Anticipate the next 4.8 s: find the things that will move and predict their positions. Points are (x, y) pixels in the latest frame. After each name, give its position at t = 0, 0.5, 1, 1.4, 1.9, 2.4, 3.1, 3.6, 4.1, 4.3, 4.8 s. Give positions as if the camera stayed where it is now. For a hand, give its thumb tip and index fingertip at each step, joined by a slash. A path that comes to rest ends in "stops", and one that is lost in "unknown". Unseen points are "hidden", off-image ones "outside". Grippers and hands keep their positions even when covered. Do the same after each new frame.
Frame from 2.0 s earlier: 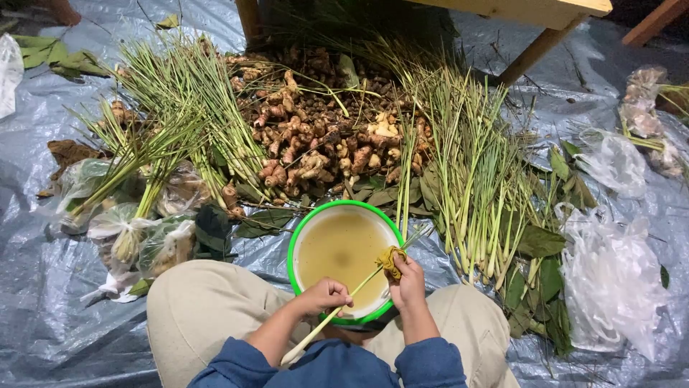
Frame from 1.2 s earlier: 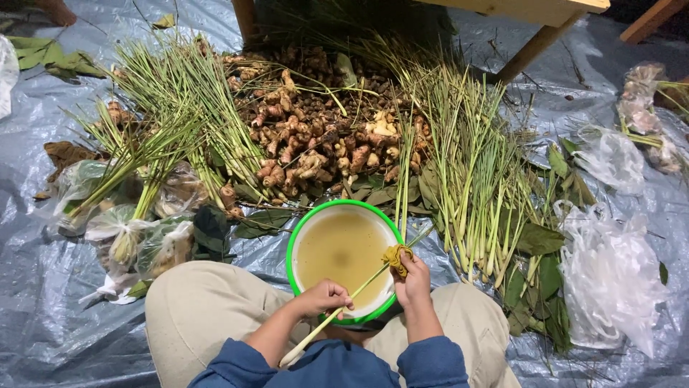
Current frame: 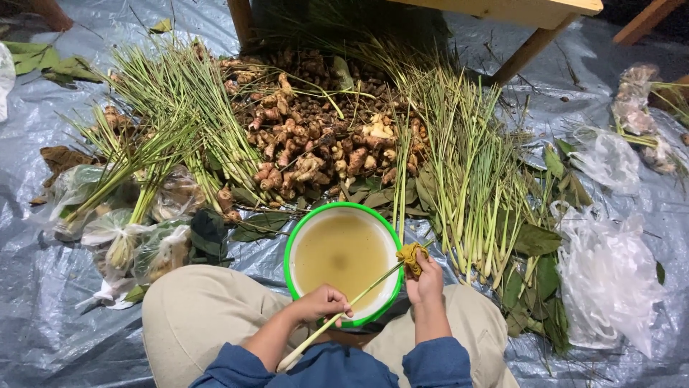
lemongrass stalk: (354, 301) (353, 303) (353, 306) (352, 307) (352, 308) (341, 278) (346, 273) (381, 261) (365, 248) stops
yellow cloth: (410, 258) (417, 257) (423, 256) (426, 256) (435, 253) (415, 250) (344, 276) (388, 257) (350, 274) (343, 278) (350, 282)
left hand: (348, 308)/(347, 316) (348, 312)/(348, 317) (348, 312)/(348, 319) (348, 311)/(348, 318) (347, 312)/(349, 322) (337, 282)/(345, 286) (338, 284)/(338, 296) (344, 296)/(349, 303) (339, 284)/(343, 294) (336, 285)/(336, 294) (340, 290)/(342, 305)
right hand: (420, 252)/(415, 249) (428, 252)/(422, 248) (432, 252)/(428, 248) (438, 251)/(433, 248) (449, 248)/(445, 248) (426, 247)/(421, 242) (348, 266)/(346, 272) (399, 248)/(394, 247) (354, 264)/(354, 269) (342, 273)/(347, 283) (352, 275)/(348, 279)

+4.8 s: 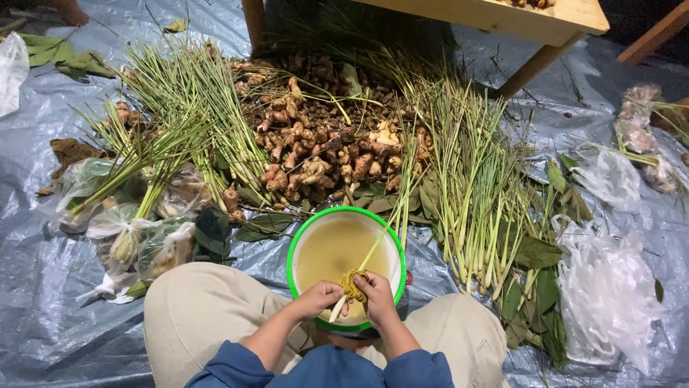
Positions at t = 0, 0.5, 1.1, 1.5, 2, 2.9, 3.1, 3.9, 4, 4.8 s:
lemongrass stalk: (370, 253) (380, 257) (387, 265) (388, 270) (390, 272) (381, 262) (379, 258) (367, 249) (366, 248) (372, 254)
yellow cloth: (354, 285) (366, 280) (382, 273) (390, 270) (397, 268) (378, 265) (372, 266) (350, 279) (349, 280) (354, 283)
left hand: (343, 293)/(346, 307) (347, 299)/(352, 309) (349, 305)/(353, 316) (349, 308)/(352, 320) (349, 307)/(353, 321) (346, 302)/(348, 312) (346, 299)/(347, 310) (342, 289)/(347, 299) (342, 289)/(344, 298) (344, 299)/(344, 301)
right hand: (356, 278)/(352, 282) (370, 272)/(365, 272) (389, 264)/(383, 261) (398, 263)/(392, 259) (406, 260)/(399, 255) (391, 260)/(382, 259) (384, 261)/(373, 258) (358, 274)/(352, 275) (355, 275)/(350, 278) (359, 277)/(356, 277)

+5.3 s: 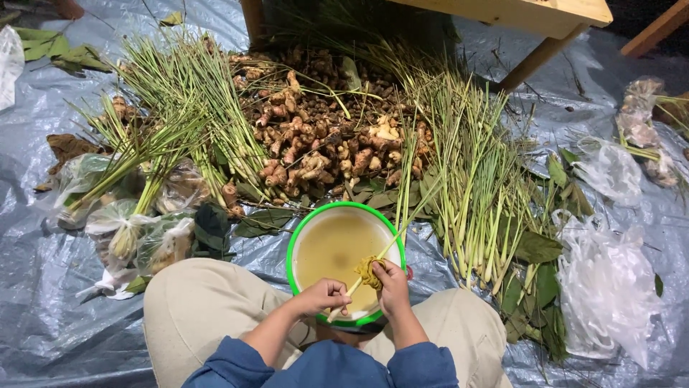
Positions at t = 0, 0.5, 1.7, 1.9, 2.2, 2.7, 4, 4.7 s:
lemongrass stalk: (381, 255) (387, 265) (387, 262) (383, 258) (378, 253) (369, 246) (373, 245) (378, 253)
yellow cloth: (369, 272) (387, 266) (388, 258) (381, 260) (371, 265) (354, 274) (356, 276) (369, 270)
left hand: (348, 302)/(343, 304) (348, 310)/(338, 310) (349, 306)/(355, 316) (349, 300)/(353, 312) (347, 297)/(351, 308) (343, 288)/(348, 297) (347, 286)/(348, 301) (349, 292)/(351, 305)
right hand: (374, 265)/(370, 265) (394, 259)/(388, 257) (399, 253)/(391, 251) (391, 255)/(384, 254) (379, 258)/(372, 255) (361, 268)/(357, 270) (360, 267)/(358, 272) (375, 260)/(371, 264)

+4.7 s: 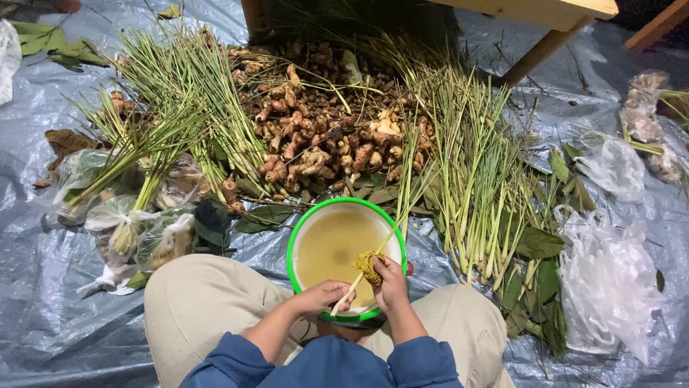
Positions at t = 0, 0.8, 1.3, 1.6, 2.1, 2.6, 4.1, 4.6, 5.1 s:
lemongrass stalk: (379, 250) (387, 260) (369, 263) (353, 271) (351, 275) (353, 279) (360, 287) (358, 291) (359, 295)
yellow cloth: (369, 266) (386, 261) (369, 266) (350, 275) (353, 276) (362, 271) (384, 262) (390, 260) (399, 258)
left hand: (350, 288)/(351, 301) (351, 297)/(350, 311) (347, 288)/(354, 293) (347, 288)/(345, 289) (346, 294)/(343, 296) (348, 297)/(344, 299) (349, 306)/(346, 310) (346, 309)/(342, 313) (347, 314)/(343, 318)
right hand: (376, 257)/(372, 260) (395, 254)/(388, 251) (376, 256)/(372, 257) (352, 268)/(352, 271) (357, 267)/(355, 270) (367, 263)/(364, 264) (391, 253)/(387, 252) (397, 251)/(392, 250) (408, 251)/(402, 246)

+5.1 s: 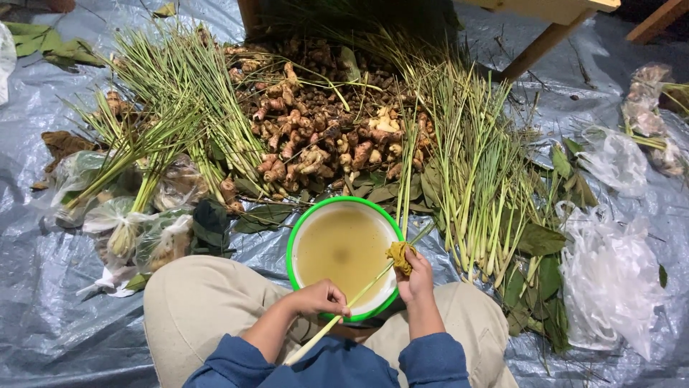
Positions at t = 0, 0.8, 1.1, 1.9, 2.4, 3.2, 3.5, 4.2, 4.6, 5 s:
lemongrass stalk: (360, 294) (358, 302) (357, 303) (358, 307) (358, 308) (348, 290) (305, 249) (299, 302) (323, 303) (327, 304)
yellow cloth: (399, 257) (414, 254) (418, 254) (427, 254) (433, 254) (448, 251) (435, 249) (353, 263) (372, 258) (369, 258)
left hand: (347, 314)/(344, 318) (345, 317)/(346, 321) (346, 319)/(345, 322) (345, 321)/(345, 325) (344, 322)/(344, 325) (345, 301)/(343, 304) (322, 257)/(323, 256) (339, 273)/(337, 269) (337, 272)/(346, 276) (344, 282)/(344, 293)
right hand: (409, 250)/(403, 245) (426, 247)/(419, 244) (429, 247)/(423, 244) (439, 250)/(435, 245) (446, 249)/(440, 244) (463, 244)/(456, 241) (452, 242)/(443, 237) (368, 252)/(357, 256) (381, 247)/(374, 251) (377, 250)/(372, 254)

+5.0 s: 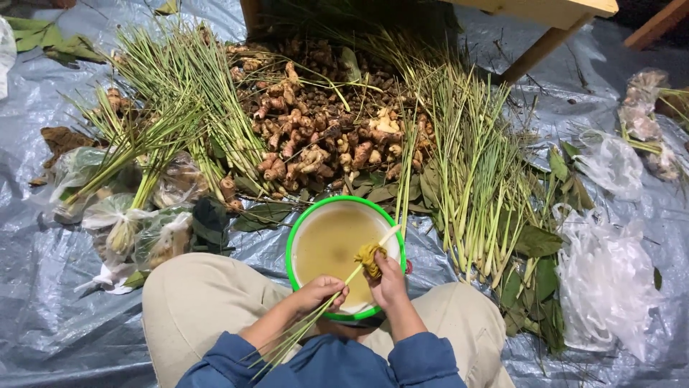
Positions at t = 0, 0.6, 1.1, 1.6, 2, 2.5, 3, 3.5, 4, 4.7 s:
yellow cloth: (369, 259) (347, 276) (362, 270) (374, 263) (381, 261) (387, 258) (394, 255) (396, 253) (367, 264) (355, 271)
left hand: (343, 282)/(344, 293) (340, 282)/(338, 294) (346, 294)/(345, 301) (349, 297)/(347, 304) (351, 298)/(351, 303) (352, 300)/(352, 305) (351, 301)/(352, 306) (346, 301)/(350, 310) (343, 287)/(340, 300) (342, 277)/(343, 290)
right hand: (378, 250)/(372, 254) (354, 274)/(349, 271) (369, 264)/(362, 261) (383, 256)/(377, 256) (391, 254)/(385, 254) (398, 251)/(392, 251) (405, 249)/(399, 248) (407, 250)/(397, 246) (377, 257)/(368, 253) (360, 261)/(358, 265)

